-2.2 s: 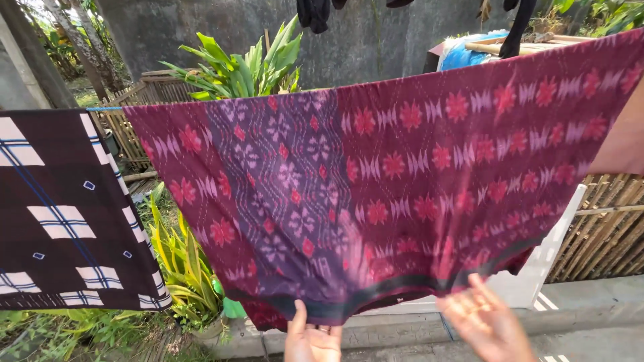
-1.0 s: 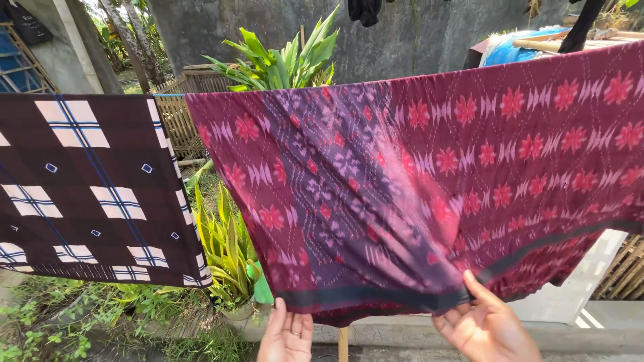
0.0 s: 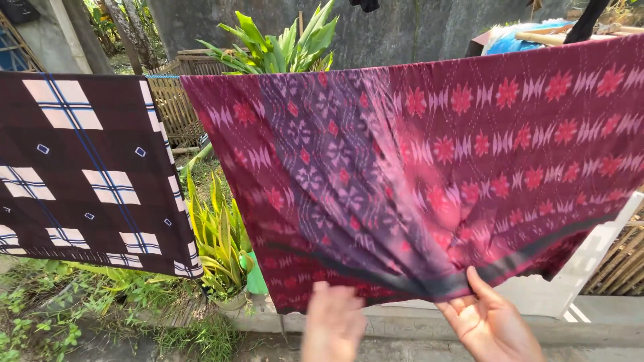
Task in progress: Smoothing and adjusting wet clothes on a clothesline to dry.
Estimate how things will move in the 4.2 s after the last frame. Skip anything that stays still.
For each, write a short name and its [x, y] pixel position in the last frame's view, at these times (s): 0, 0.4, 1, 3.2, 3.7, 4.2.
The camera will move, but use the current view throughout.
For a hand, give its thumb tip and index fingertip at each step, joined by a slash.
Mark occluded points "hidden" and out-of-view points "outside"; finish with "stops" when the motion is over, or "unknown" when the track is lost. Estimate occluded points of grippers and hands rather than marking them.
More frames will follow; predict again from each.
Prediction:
maroon floral sarong with purple panel: [438, 173] [444, 175] [437, 176] [374, 201] [411, 192] [393, 191]
left hand: [317, 292]/[335, 290] [370, 280]/[375, 274] [269, 283]/[277, 277] unknown
right hand: [476, 268]/[457, 260] [505, 275]/[481, 264] [519, 268]/[497, 262] outside outside outside

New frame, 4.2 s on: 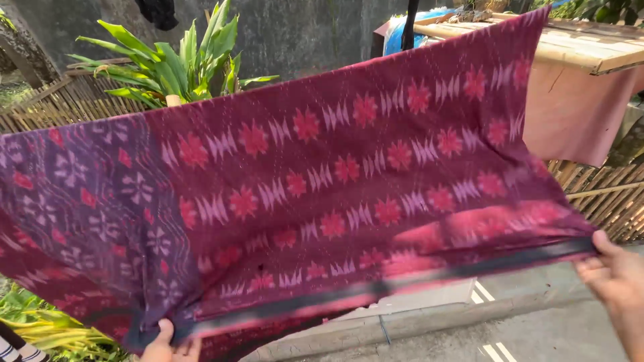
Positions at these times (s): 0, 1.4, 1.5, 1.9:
maroon floral sarong with purple panel: [262, 219] [266, 203] [269, 206] [276, 217]
left hand: [168, 313]/[183, 318] [260, 309]/[251, 305] [263, 316]/[254, 307] [255, 348]/[254, 337]
right hand: [587, 230]/[574, 229] [495, 276]/[482, 269] [449, 319]/[443, 288] [322, 318]/[300, 320]

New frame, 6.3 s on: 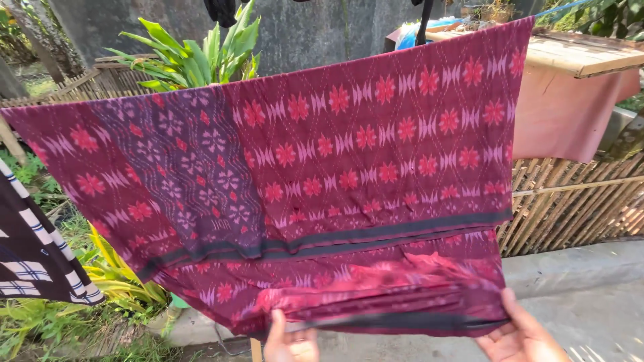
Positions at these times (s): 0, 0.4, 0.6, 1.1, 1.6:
left hand: [273, 315]/[292, 312] [189, 359]/[213, 348] [207, 306]/[214, 296] [202, 291]/[210, 286] [228, 313]/[243, 307]
right hand: [509, 293]/[489, 291] [542, 286]/[523, 282] [504, 254]/[487, 251] [499, 235]/[496, 221] [482, 222]/[465, 214]

